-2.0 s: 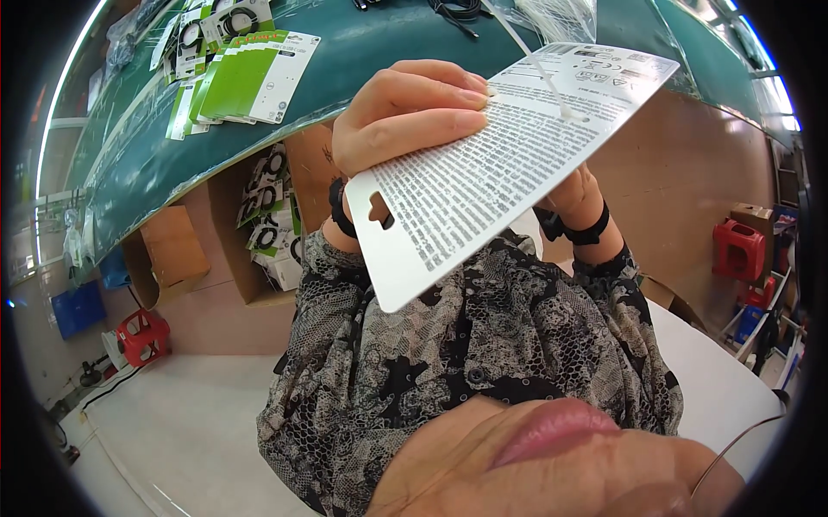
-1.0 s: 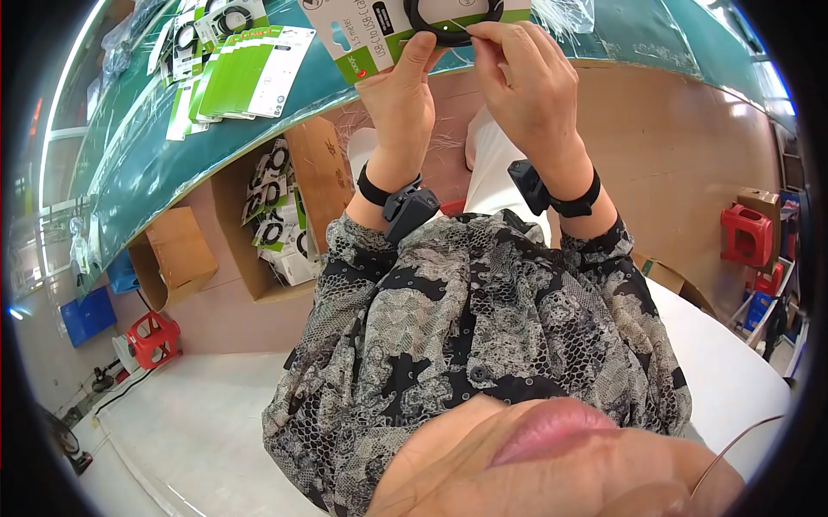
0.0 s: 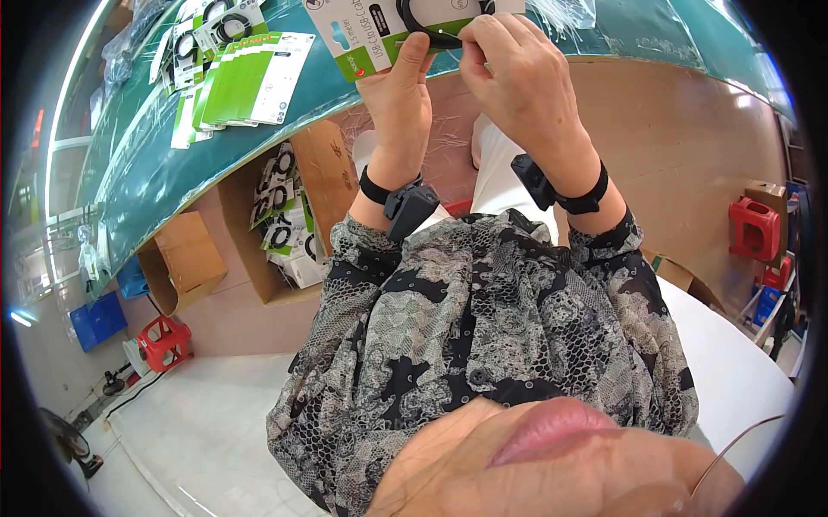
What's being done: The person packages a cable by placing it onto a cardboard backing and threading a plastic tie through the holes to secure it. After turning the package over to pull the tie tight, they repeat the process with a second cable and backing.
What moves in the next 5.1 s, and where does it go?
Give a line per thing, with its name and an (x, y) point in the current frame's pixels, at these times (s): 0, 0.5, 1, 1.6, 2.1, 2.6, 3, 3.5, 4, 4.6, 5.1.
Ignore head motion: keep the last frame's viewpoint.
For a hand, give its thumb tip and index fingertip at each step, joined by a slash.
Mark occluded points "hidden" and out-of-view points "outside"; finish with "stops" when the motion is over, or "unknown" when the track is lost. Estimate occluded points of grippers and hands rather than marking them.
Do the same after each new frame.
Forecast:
green and white card with coiled black cable attached: (408, 23) (411, 24) (513, 89) (525, 105) (523, 111) (522, 117) (458, 42) (474, 58) (475, 51) (462, 67) (460, 57)
white plastic zip tie: hidden hidden hidden (542, 56) (539, 53) (539, 55) (466, 87) (475, 88) (485, 66) (476, 92) hidden
left hand: (420, 39)/(390, 18) (434, 47)/(395, 24) (490, 105)/(488, 84) (501, 121)/(504, 99) (497, 120)/(506, 101) (495, 122)/(495, 98) (431, 72)/(414, 46) (442, 76)/(436, 49) (433, 64)/(449, 48) (432, 80)/(432, 58) (435, 66)/(433, 44)
right hand: (477, 59)/(465, 20) (477, 42)/(478, 39) (504, 96)/(489, 79) (509, 105)/(499, 90) (492, 122)/(500, 95) (489, 86)/(491, 71) (551, 51)/(549, 32) (483, 70)/(493, 37) (492, 65)/(491, 61) (531, 57)/(526, 44) (512, 58)/(533, 18)

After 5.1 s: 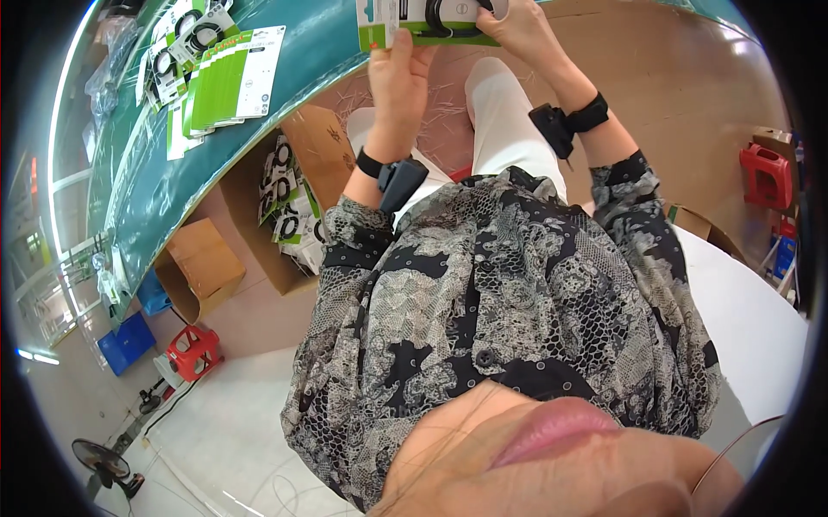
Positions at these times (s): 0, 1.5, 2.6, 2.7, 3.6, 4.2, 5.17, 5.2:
green and white card with coiled black cable attached: (430, 18) (425, 34) (426, 19) (422, 16) (428, 19) (435, 8) (394, 10) (391, 10)
white plastic zip tie: hidden hidden hidden hidden hidden (490, 20) (452, 7) (450, 5)
left hand: (403, 30)/(399, 10) (452, 57)/(422, 42) (455, 51)/(439, 35) (454, 51)/(437, 35) (438, 40)/(428, 20) (403, 21)/(433, 4) (379, 19)/(400, 10) (380, 20)/(401, 10)
right hand: (483, 10)/outside (456, 20)/(460, 9) (461, 38)/(465, 28) (461, 34)/(463, 25) outside (518, 29)/(512, 23) (497, 2)/outside outside

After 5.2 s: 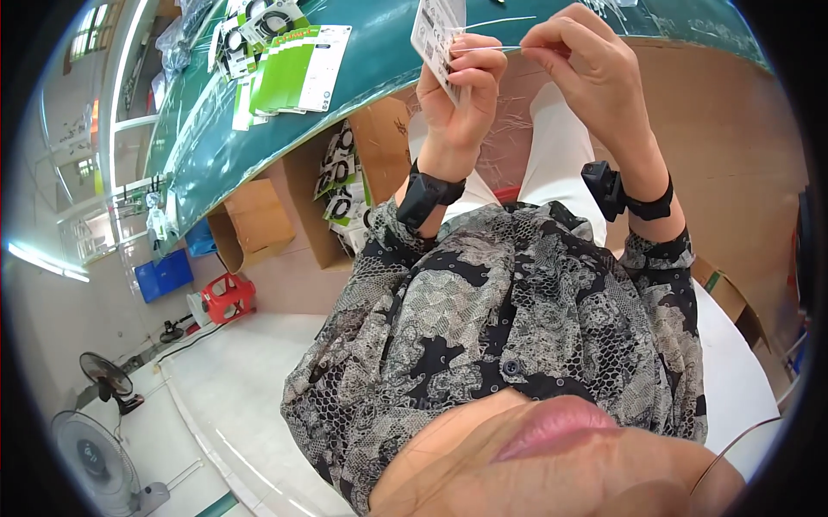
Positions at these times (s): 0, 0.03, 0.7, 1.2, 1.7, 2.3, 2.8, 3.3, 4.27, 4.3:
green and white card with coiled black cable attached: (440, 41) (437, 41) (436, 42) (436, 42) (497, 29) (494, 24) (589, 109) (591, 118) (613, 139) (615, 139)
white plastic zip tie: (492, 49) (488, 48) (480, 53) (481, 55) (508, 52) (533, 56) (548, 5) (548, 0) (588, 15) (590, 15)
right hand: (541, 47)/(540, 37) (540, 44)/(540, 36) (529, 51)/(528, 42) (529, 52)/(528, 45) (535, 53)/(526, 32) (549, 75)/(537, 69) (560, 98)/(550, 66) (604, 133)/(584, 57) (549, 148)/(556, 105) (550, 151)/(555, 109)

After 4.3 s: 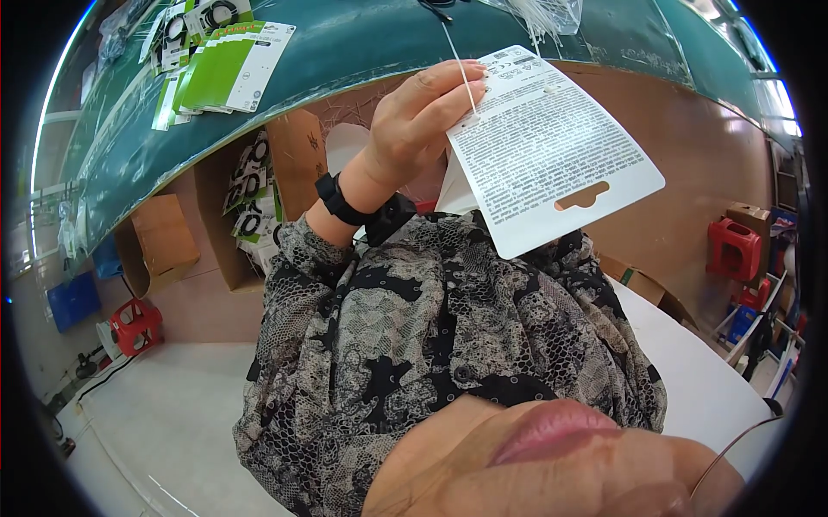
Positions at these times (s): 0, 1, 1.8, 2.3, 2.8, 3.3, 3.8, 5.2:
green and white card with coiled black cable attached: (546, 145) (444, 39) (440, 39) (437, 40) (447, 37) (448, 59) (432, 56) (447, 73)
white plastic zip tie: (532, 39) (480, 56) (462, 73) (458, 76) (456, 81) (455, 86) (451, 81) (459, 105)
left hand: (474, 107)/(480, 85) (456, 69)/(441, 51) (449, 74)/(430, 55) (445, 76)/(427, 59) (451, 83)/(433, 61) (434, 82)/(438, 61) (438, 81)/(430, 63) (450, 102)/(445, 75)
right hand: (476, 159)/(485, 120) (500, 69)/(500, 63) (485, 78)/(480, 71) (478, 79)/(475, 73) (471, 68)/(467, 62) (468, 85)/(463, 66) (477, 83)/(484, 30) (465, 102)/(465, 84)

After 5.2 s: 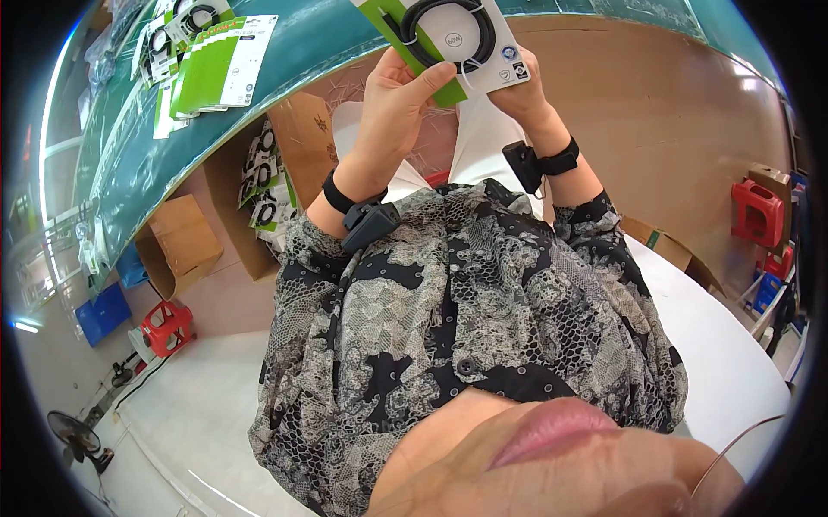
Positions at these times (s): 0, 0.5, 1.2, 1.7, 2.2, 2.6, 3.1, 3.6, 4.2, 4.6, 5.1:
green and white card with coiled black cable attached: (442, 36) (436, 36) (413, 42) (398, 59) outside outside outside outside hidden hidden hidden
coiled black cable: hidden hidden hidden outside outside outside outside (417, 6) (417, 36) (433, 43) (436, 53)
white plastic zip tie: (461, 69) (459, 67) (431, 83) hidden hidden hidden hidden hidden hidden hidden hidden
left hand: (446, 64)/(438, 38) (442, 65)/(433, 40) (420, 80)/(415, 59) (387, 73)/(391, 58) outside outside (433, 28)/(436, 11) (384, 22)/(394, 11) (395, 30)/(403, 41) (416, 46)/(422, 43) (423, 44)/(418, 47)
right hand: (467, 64)/(464, 46) (462, 72)/(463, 51) (451, 19)/(450, 2) outside outside outside outside (451, 13)/outside (448, 51)/(423, 17) (460, 43)/(441, 18) (453, 40)/(442, 26)

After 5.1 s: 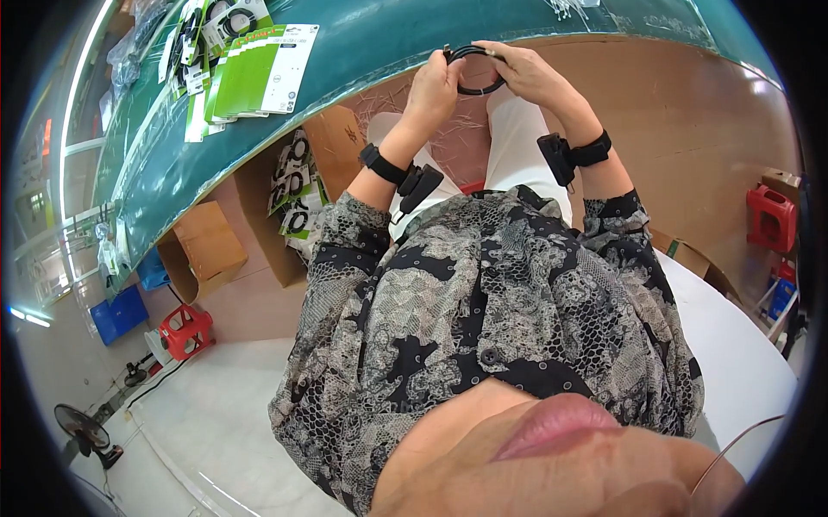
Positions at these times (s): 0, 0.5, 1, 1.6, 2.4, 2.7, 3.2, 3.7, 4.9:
coiled black cable: (475, 70) (462, 68) (475, 37) (462, 35) (459, 47) (457, 48) (450, 59) (441, 62) (442, 43)
green and white backing card: (285, 69) (285, 69) (291, 66) (454, 53) (455, 57) (455, 62) (462, 70) (459, 76) (473, 50)
left hand: (463, 62)/(457, 64) (448, 57)/(434, 55) (325, 75)/(275, 66) (457, 100)/(429, 53) (453, 64)/(457, 55) (455, 63)/(459, 56) (459, 77)/(466, 64) (448, 79)/(452, 69) (432, 53)/(440, 52)
right hand: (491, 58)/(480, 45) (477, 62)/(473, 73) (506, 41)/(493, 44) (479, 44)/(470, 45) (473, 54)/(470, 48) (496, 68)/(480, 46) (479, 80)/(476, 69) (501, 39)/(497, 30) (522, 91)/(518, 85)

